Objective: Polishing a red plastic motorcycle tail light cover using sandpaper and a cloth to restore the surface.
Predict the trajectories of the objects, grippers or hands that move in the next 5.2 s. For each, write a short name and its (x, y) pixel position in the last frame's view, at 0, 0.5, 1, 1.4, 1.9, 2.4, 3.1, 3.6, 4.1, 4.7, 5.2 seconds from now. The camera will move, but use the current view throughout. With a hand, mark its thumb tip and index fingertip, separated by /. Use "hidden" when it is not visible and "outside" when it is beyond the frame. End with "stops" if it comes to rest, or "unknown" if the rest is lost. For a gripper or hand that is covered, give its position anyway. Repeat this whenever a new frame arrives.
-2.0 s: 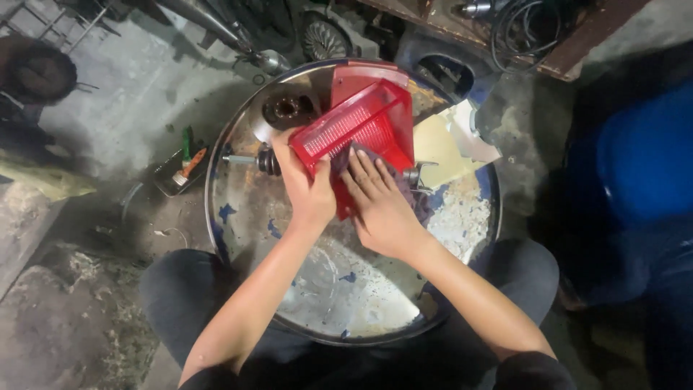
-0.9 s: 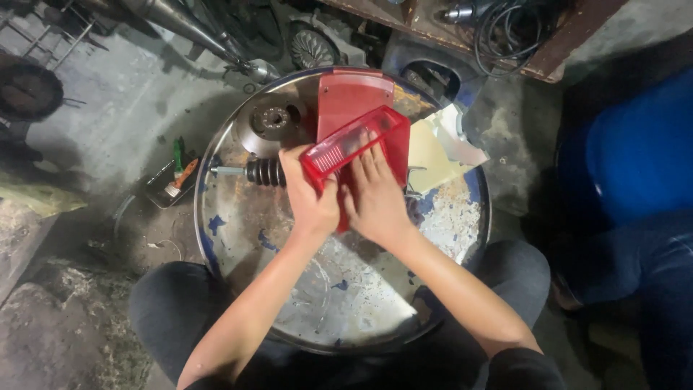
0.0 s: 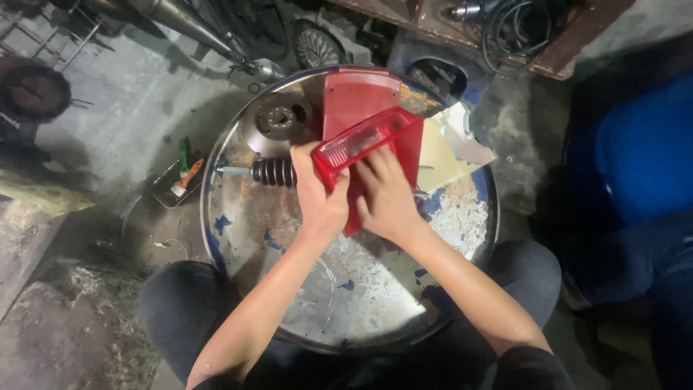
red plastic tail light cover: (370, 155) (373, 159) (378, 165) (375, 162) (386, 158) (400, 154) (399, 157) (395, 159) (393, 165) (394, 160) (392, 156)
left hand: (341, 170)/(327, 145) (344, 175)/(330, 150) (351, 186)/(333, 154) (348, 178)/(331, 151) (363, 182)/(341, 152) (364, 184)/(353, 147) (364, 194)/(357, 150) (370, 194)/(358, 153) (362, 197)/(354, 155) (363, 191)/(354, 150) (361, 184)/(353, 146)
right hand: (358, 193)/(350, 153) (365, 197)/(357, 155) (372, 199)/(370, 155) (360, 214)/(350, 170) (377, 194)/(383, 146) (398, 179)/(407, 135) (376, 182)/(396, 131) (367, 190)/(367, 162) (364, 206)/(350, 180) (373, 192)/(366, 164) (386, 194)/(379, 157)

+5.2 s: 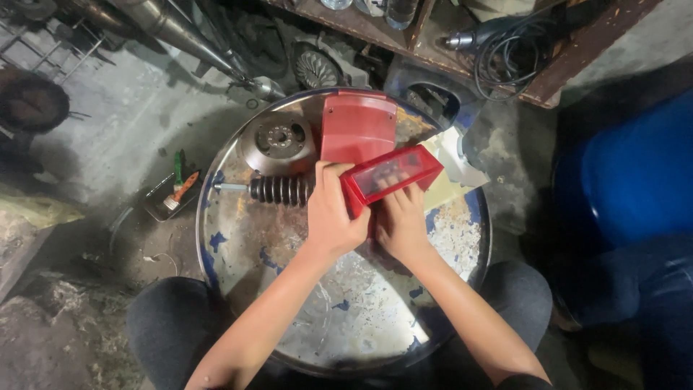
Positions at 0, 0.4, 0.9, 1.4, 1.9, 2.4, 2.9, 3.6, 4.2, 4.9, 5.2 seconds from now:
red plastic tail light cover: (391, 181) (392, 184) (392, 186) (390, 182) (387, 187) (388, 188) (376, 184) (357, 182) (339, 171) (328, 164) (329, 165)
dark purple cloth: hidden hidden hidden (378, 249) (409, 227) (411, 225) (368, 223) (393, 227) (394, 221) (371, 210) (394, 230)
left hand: (360, 207)/(353, 170) (362, 210)/(354, 170) (366, 215)/(357, 175) (361, 213)/(353, 174) (357, 216)/(348, 176) (358, 220)/(347, 180) (346, 210)/(330, 179) (328, 207)/(309, 175) (313, 191)/(287, 163) (305, 187)/(270, 159) (307, 189)/(268, 160)
right hand: (382, 214)/(377, 179) (367, 226)/(363, 196) (363, 229)/(360, 203) (373, 209)/(376, 179) (357, 242)/(353, 214) (367, 233)/(359, 203) (371, 224)/(366, 194) (342, 251)/(335, 230) (348, 241)/(336, 211) (365, 220)/(359, 183) (342, 253)/(330, 220)

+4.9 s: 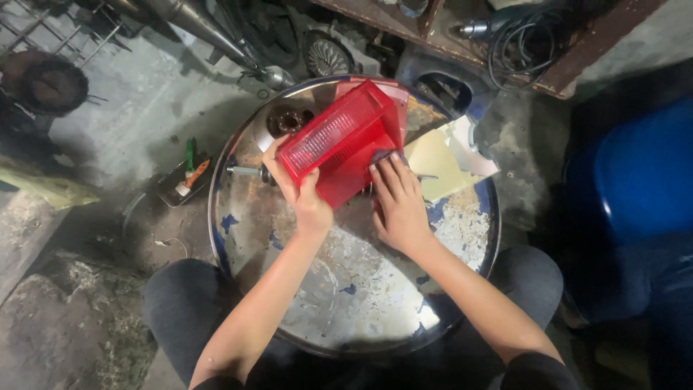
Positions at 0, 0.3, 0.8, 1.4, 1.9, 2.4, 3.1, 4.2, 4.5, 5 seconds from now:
red plastic tail light cover: (342, 143) (343, 143) (339, 140) (344, 142) (338, 140) (354, 146) (364, 149) (372, 152) stops
dark purple cloth: (381, 195) (404, 215) (405, 216) (414, 224) (414, 223) (382, 220) (380, 212) (382, 222) (412, 220) (379, 220)
left hand: (319, 165)/(285, 137) (321, 166)/(284, 137) (321, 164)/(282, 135) (326, 167)/(287, 136) (321, 165)/(283, 136) (332, 165)/(303, 137) (342, 172)/(315, 139) (349, 182)/(323, 148) (354, 181)/(331, 149) (354, 177)/(328, 146)
right hand: (375, 205)/(371, 167) (352, 237)/(340, 203) (353, 235)/(342, 199) (364, 227)/(346, 198) (366, 223)/(349, 193) (376, 191)/(372, 188) (380, 192)/(370, 174) (383, 192)/(380, 179) (355, 220)/(348, 209) (377, 197)/(370, 182)

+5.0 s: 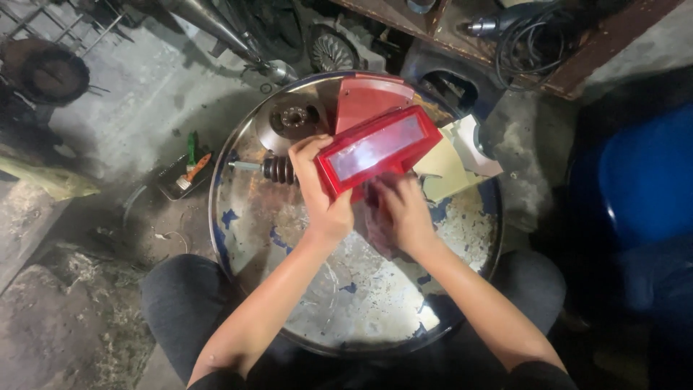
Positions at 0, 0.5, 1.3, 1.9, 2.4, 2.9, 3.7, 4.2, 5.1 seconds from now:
red plastic tail light cover: (378, 153) (374, 149) (379, 153) (375, 150) (381, 153) (377, 152) (370, 149) (363, 147) (371, 144)
dark purple cloth: (381, 219) (384, 217) (413, 220) (408, 214) (414, 219) (412, 219) (374, 216) (373, 217) (409, 210)
left hand: (357, 175)/(331, 143) (350, 175)/(325, 141) (354, 179)/(331, 145) (347, 171)/(327, 140) (340, 162)/(331, 141) (338, 171)/(332, 141) (352, 165)/(320, 138) (336, 156)/(314, 136) (342, 155)/(322, 136)
right hand: (379, 196)/(372, 181) (391, 186)/(382, 172) (354, 224)/(349, 215) (358, 215)/(350, 205) (357, 221)/(350, 212) (358, 224)/(345, 207) (378, 198)/(367, 180) (381, 199)/(368, 181) (366, 211)/(349, 194)

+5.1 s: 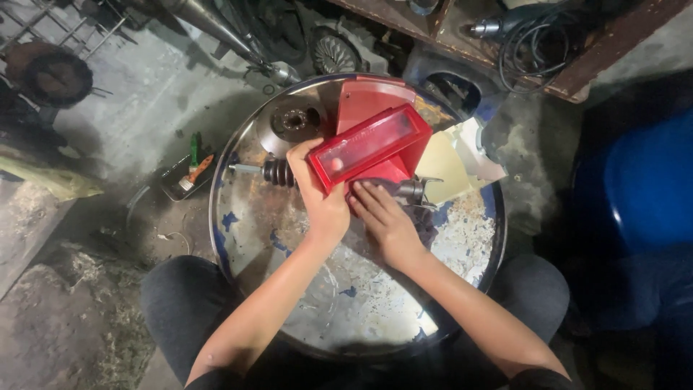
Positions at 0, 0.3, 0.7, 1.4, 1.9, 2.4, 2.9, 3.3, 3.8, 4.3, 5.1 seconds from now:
red plastic tail light cover: (370, 149) (365, 152) (376, 154) (377, 156) (382, 158) (400, 175) (408, 179) (403, 174) (392, 169) (380, 160) (377, 154)
dark purple cloth: (409, 214) (382, 221) (382, 222) (398, 213) (415, 223) (384, 239) (387, 241) (390, 236) (385, 231) (386, 226) (378, 222)
left hand: (340, 160)/(321, 140) (337, 160)/(316, 140) (344, 166)/(328, 146) (345, 165)/(329, 144) (354, 168)/(335, 149) (370, 187)/(361, 163) (377, 196)/(368, 171) (375, 188)/(360, 166) (365, 183)/(347, 160) (347, 170)/(331, 149) (347, 166)/(330, 143)
right hand: (366, 216)/(348, 198) (381, 198)/(366, 185) (365, 210)/(362, 199) (414, 193)/(418, 187) (364, 227)/(356, 220) (365, 219)/(363, 188) (367, 222)/(364, 210) (386, 197)/(388, 184) (386, 204)/(392, 188) (392, 193)/(389, 182) (363, 218)/(365, 213)

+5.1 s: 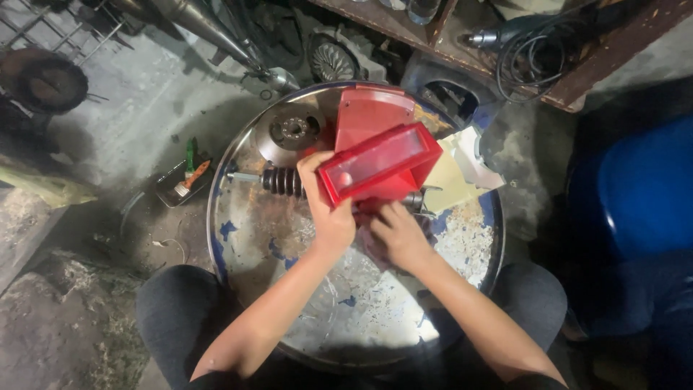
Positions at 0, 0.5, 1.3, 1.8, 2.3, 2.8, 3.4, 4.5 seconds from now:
red plastic tail light cover: (379, 167) (362, 157) (344, 169) (344, 172) (347, 169) (345, 169) (349, 170) (366, 180)
dark purple cloth: (379, 232) (376, 227) (376, 228) (387, 215) (391, 222) (390, 221) (396, 220) (391, 231)
left hand: (350, 178)/(333, 155) (341, 172)/(311, 147) (302, 166)/(285, 161) (302, 176)/(287, 167) (314, 175)/(293, 169) (313, 174)/(289, 168) (318, 175)/(292, 167) (343, 203)/(316, 177)
right hand: (364, 227)/(365, 222) (370, 216)/(365, 211) (384, 222)/(372, 216) (398, 207)/(384, 202) (404, 201)/(390, 197) (404, 201)/(390, 195) (409, 204)/(397, 200) (405, 200)/(397, 185)

